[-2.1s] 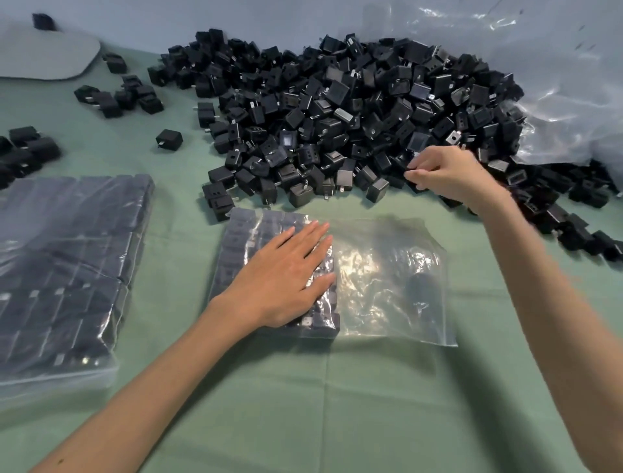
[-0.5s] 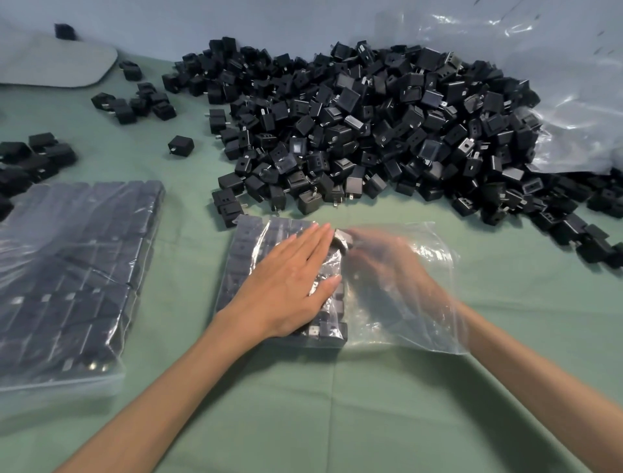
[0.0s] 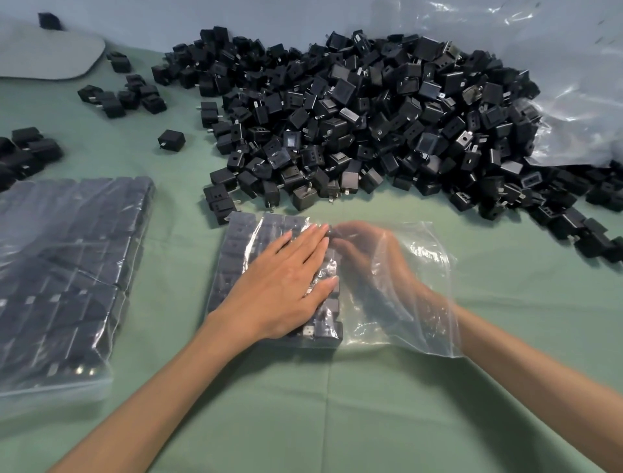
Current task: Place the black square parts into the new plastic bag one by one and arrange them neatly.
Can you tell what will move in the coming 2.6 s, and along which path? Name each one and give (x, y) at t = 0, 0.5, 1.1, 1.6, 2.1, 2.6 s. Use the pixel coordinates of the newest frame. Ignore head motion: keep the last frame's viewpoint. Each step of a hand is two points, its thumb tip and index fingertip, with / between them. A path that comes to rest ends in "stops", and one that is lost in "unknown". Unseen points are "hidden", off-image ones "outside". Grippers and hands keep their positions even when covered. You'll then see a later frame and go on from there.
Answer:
black square plug part: (371, 179) (371, 179) (371, 179) (464, 254) (347, 237) (341, 234)
right hand: (331, 241)/(325, 236) (344, 241)/(332, 237) (405, 170)/(415, 181) (455, 268)/(460, 265) (337, 246)/(335, 230) (341, 233)/(339, 216)

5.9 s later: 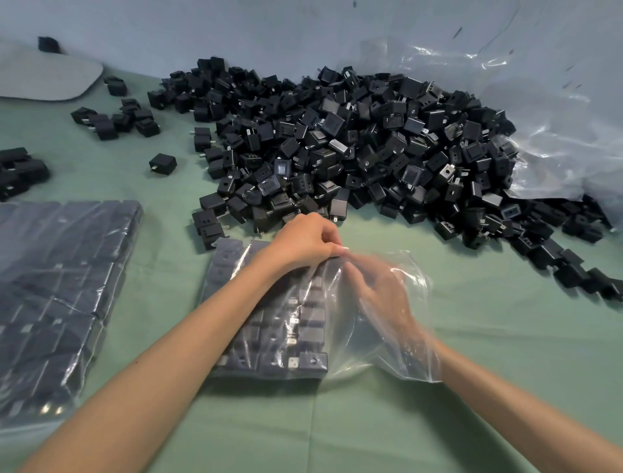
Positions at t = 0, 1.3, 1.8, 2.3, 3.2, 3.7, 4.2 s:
black square plug part: hidden (329, 258) (327, 258) (323, 255) (316, 254) (311, 254) hidden
left hand: (348, 248)/(343, 252) (321, 262)/(318, 254) (319, 266)/(317, 261) (313, 256)/(312, 247) (340, 243)/(343, 249) (295, 244)/(303, 240) (341, 249)/(337, 255)
right hand: (345, 260)/(326, 256) (320, 279)/(317, 264) (344, 256)/(337, 258) (337, 255)/(331, 251) (341, 268)/(330, 270) (324, 256)/(313, 281) (320, 262)/(313, 266)

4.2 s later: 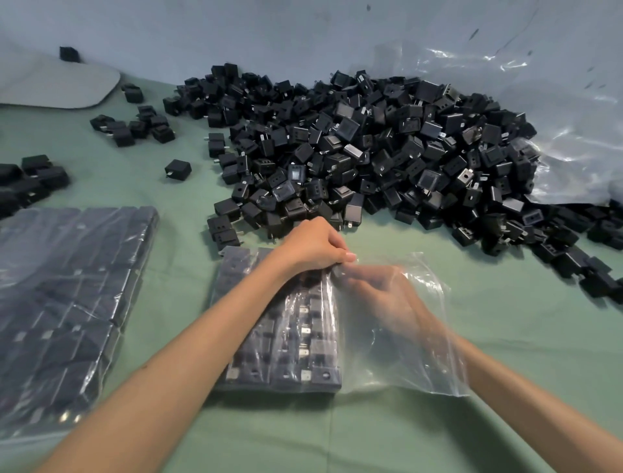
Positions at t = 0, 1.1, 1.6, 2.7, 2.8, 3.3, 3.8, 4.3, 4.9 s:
black square plug part: (353, 213) (353, 213) (353, 213) (457, 308) (431, 333) (373, 345) (360, 359) (370, 364) (359, 370)
left hand: (357, 256)/(352, 263) (318, 258)/(322, 245) (347, 306)/(334, 248) stops
right hand: (336, 270)/(328, 273) (319, 293)/(306, 256) (456, 255)/(440, 256) (438, 315)/(435, 315) (429, 355)/(404, 337) (360, 350)/(342, 345) (368, 349)/(346, 333) (369, 372)/(344, 351) (369, 375)/(347, 345)

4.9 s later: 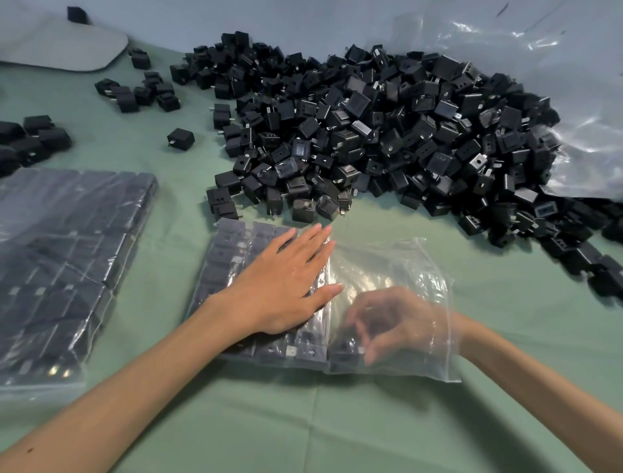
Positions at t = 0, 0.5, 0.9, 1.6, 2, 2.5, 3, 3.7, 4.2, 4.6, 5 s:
clear plastic zip bag: (324, 302) (323, 301) (319, 303) (308, 297) (309, 298) (305, 297) (310, 297) (315, 298) (317, 300) (315, 298) (318, 303)
black square plug part: (348, 349) (345, 362) (343, 351) (345, 357) (347, 360) (352, 363) (355, 359) (349, 348) (343, 360) stops
left hand: (341, 283)/(335, 231) (352, 305)/(355, 249) (366, 365)/(370, 276) (358, 384)/(366, 280) (355, 376)/(364, 291) (344, 368)/(332, 350) (340, 368)/(329, 354) (348, 371)/(341, 337) (345, 376)/(337, 335) (350, 377)/(342, 337) (348, 381)/(353, 321)
right hand: (358, 355)/(338, 324) (353, 345)/(344, 341) (431, 254)/(358, 320) (361, 368)/(341, 336) (358, 377)/(352, 324) (374, 358)/(346, 332) (354, 336)/(335, 312) (357, 332)/(341, 326) (357, 356)/(345, 346) (353, 354)/(366, 364) (452, 308)/(407, 353)

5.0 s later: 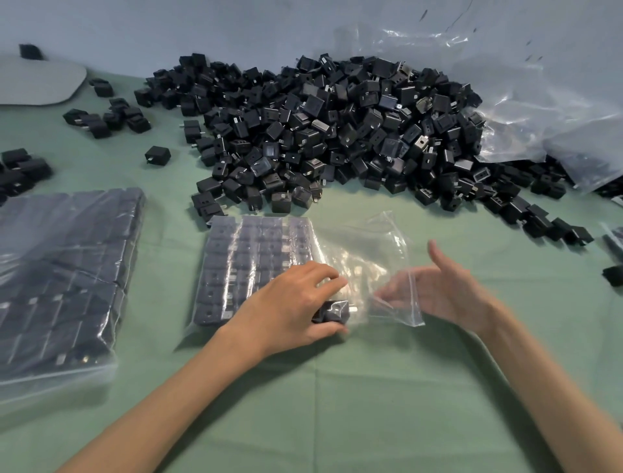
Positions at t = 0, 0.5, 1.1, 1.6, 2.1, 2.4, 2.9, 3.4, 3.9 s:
black square plug part: (302, 197) (302, 197) (299, 195) (342, 231) (394, 276) (338, 283) (332, 283) (333, 291) (335, 299)
left hand: (341, 331)/(338, 284) (345, 330)/(337, 283) (340, 324)/(341, 302) (341, 323)/(342, 301) (341, 322)/(348, 285) (347, 319)/(341, 244) (348, 316)/(340, 240) (345, 316)/(340, 261) (351, 325)/(338, 268)
right hand: (411, 252)/(385, 299) (390, 316)/(405, 300) (294, 206)/(301, 193) (295, 196)/(293, 171) (396, 291)/(380, 267) (353, 283)/(335, 270) (337, 287)/(323, 268) (341, 295)/(329, 282) (349, 302)/(338, 291)

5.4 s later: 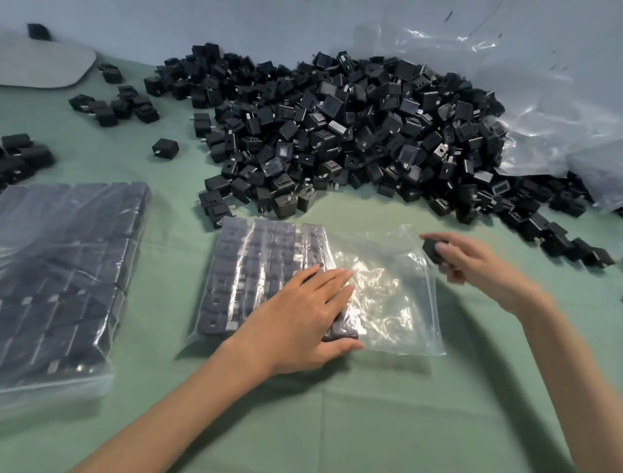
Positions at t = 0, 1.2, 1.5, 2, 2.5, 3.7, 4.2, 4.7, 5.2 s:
black square plug part: (434, 250) (354, 282) (354, 284) (347, 293) (349, 295) hidden hidden hidden hidden
black square plug part: (306, 199) (306, 199) (306, 199) (306, 199) (306, 199) (372, 183) (376, 285) (350, 276) hidden
left hand: (362, 339)/(351, 280) (370, 338)/(357, 241) (368, 334)/(356, 239) (365, 334)/(347, 262) (360, 318)/(349, 263) (358, 321)/(346, 270) (359, 323)/(346, 271) (360, 321)/(351, 260) (362, 323)/(354, 262)
right hand: (439, 245)/(421, 236) (339, 290)/(330, 276) (349, 282)/(332, 265) (352, 305)/(334, 270) (357, 295)/(339, 279) (353, 193)/(369, 198) (380, 297)/(367, 273) (348, 266)/(338, 256) (431, 279)/(406, 267)

